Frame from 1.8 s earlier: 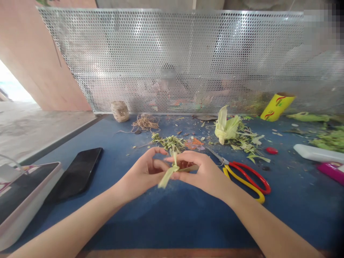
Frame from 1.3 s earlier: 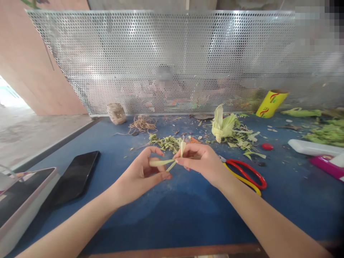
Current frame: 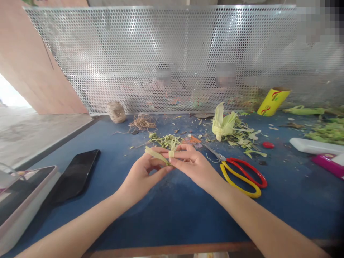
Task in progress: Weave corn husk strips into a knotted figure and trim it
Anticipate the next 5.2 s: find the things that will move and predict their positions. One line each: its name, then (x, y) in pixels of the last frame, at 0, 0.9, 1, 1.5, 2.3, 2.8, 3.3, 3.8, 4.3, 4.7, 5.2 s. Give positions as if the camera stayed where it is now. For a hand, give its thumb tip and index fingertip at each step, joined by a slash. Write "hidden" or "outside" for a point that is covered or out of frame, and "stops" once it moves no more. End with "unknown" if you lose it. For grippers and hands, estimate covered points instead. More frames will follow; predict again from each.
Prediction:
knotted corn husk strips: (169, 159) (165, 161) (164, 161) (162, 156) (169, 166) (169, 162) (172, 160) (172, 162) (170, 165) (168, 164) (167, 164)
left hand: (171, 167)/(170, 159) (172, 168)/(172, 163) (170, 167)/(170, 161) (165, 158)/(166, 162) (166, 160)/(171, 146) (172, 164)/(169, 146) (171, 169)/(168, 174) (167, 162)/(166, 166) (171, 171)/(169, 166) (169, 162)/(170, 163) (167, 168)/(167, 164)
right hand: (169, 161)/(163, 156) (175, 161)/(179, 153) (172, 172)/(180, 170) (179, 163)/(184, 175) (166, 168)/(166, 171) (169, 164)/(172, 169) (175, 166)/(175, 167) (175, 163)/(171, 162) (172, 170)/(171, 156) (174, 167)/(172, 152) (172, 166)/(173, 173)

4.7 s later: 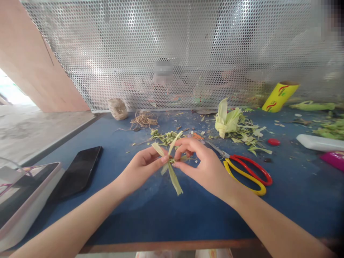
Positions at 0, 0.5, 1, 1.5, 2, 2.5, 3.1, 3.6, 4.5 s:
left hand: (171, 159)/(172, 160) (169, 165)/(169, 161) (171, 168)/(174, 166) (174, 169)/(170, 173) (171, 172)/(170, 174) (169, 156)/(172, 158) (175, 168)/(170, 156) (175, 165)/(177, 164) (177, 172)/(179, 171)
right hand: (176, 164)/(174, 149) (175, 163)/(175, 170) (177, 160)/(177, 168) (172, 167)/(173, 168) (175, 166)/(177, 167) (174, 165)/(176, 169) (174, 161)/(174, 166) (175, 161)/(180, 163) (177, 161)/(174, 159)

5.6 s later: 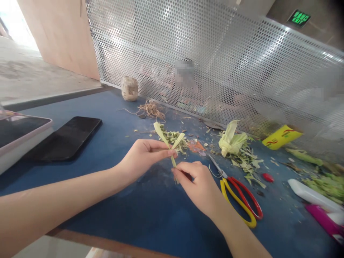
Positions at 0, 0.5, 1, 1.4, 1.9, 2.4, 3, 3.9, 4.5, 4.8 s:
knotted corn husk strips: (171, 149) (170, 147) (178, 157) (177, 160) (177, 160) (175, 152) (175, 152) (176, 162) (175, 158) (176, 162)
left hand: (176, 152)/(175, 152) (171, 138)/(175, 151) (180, 155)/(180, 156) (178, 155)/(176, 158) (180, 158)/(179, 160) (177, 152)/(179, 154) (178, 160)/(175, 155) (175, 165)/(176, 166) (177, 158)/(176, 158) (179, 166)/(176, 163)
right hand: (175, 170)/(183, 184) (179, 166)/(181, 178) (176, 162)/(175, 164) (176, 164)/(175, 167) (187, 156)/(186, 152) (178, 168)/(170, 165) (184, 163)/(181, 165) (180, 164)/(180, 162) (185, 167)/(179, 160) (180, 174)/(173, 175)

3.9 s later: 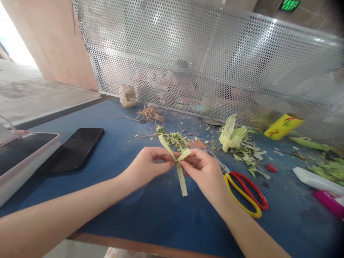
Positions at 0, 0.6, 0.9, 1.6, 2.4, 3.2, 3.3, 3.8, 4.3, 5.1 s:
knotted corn husk strips: (177, 161) (175, 158) (177, 162) (181, 159) (180, 162) (181, 168) (180, 169) (181, 171) (181, 171) (183, 167)
left hand: (176, 165)/(178, 165) (177, 158)/(176, 157) (180, 165)/(177, 162) (182, 167)/(183, 168) (184, 173)/(184, 178) (183, 170)/(181, 177) (182, 170)/(181, 177) (183, 169)/(183, 179) stops
right hand: (181, 163)/(181, 161) (186, 166)/(180, 160) (181, 173)/(175, 174) (185, 161)/(188, 162) (182, 165)/(178, 167) (190, 167)/(177, 161) (192, 167)/(176, 164) (187, 170)/(182, 167) (188, 171)/(183, 173) (192, 170)/(183, 173)

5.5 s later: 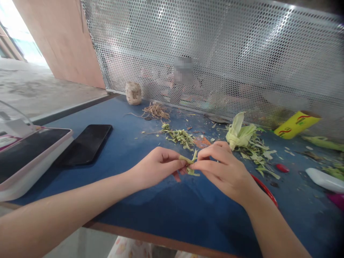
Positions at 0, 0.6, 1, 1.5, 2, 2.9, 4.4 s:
knotted corn husk strips: (191, 163) (194, 164) (193, 168) (193, 165) (193, 160) (191, 157) (191, 154)
left hand: (188, 164)/(190, 175) (189, 174)/(195, 171) (187, 185)/(193, 174) (190, 183)/(193, 176) (192, 178)/(193, 175) (190, 168)/(189, 154) (182, 167)/(190, 158)
right hand: (202, 166)/(192, 169) (201, 167)/(192, 172) (199, 174)/(193, 177) (199, 175)/(192, 177) (197, 175)/(191, 175) (193, 169)/(195, 180) (187, 165)/(189, 173)

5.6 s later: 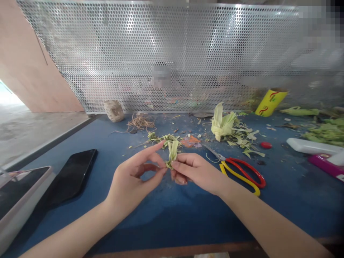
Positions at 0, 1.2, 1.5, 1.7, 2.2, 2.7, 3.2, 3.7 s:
knotted corn husk strips: (172, 156) (172, 153) (164, 163) (163, 164) (164, 162) (172, 173) (173, 170) (166, 164)
left hand: (163, 170)/(164, 142) (168, 170)/(169, 152) (171, 171)/(172, 160) (169, 172)/(170, 163) (171, 170)/(170, 157) (176, 174)/(175, 182) (173, 168)/(174, 177) (168, 159)/(169, 170)
right hand: (171, 162)/(174, 178) (176, 153)/(178, 167) (171, 168)/(178, 184) (174, 168)/(179, 181) (174, 164)/(174, 175) (170, 164)/(175, 168) (174, 159)/(174, 153) (170, 169)/(182, 167)

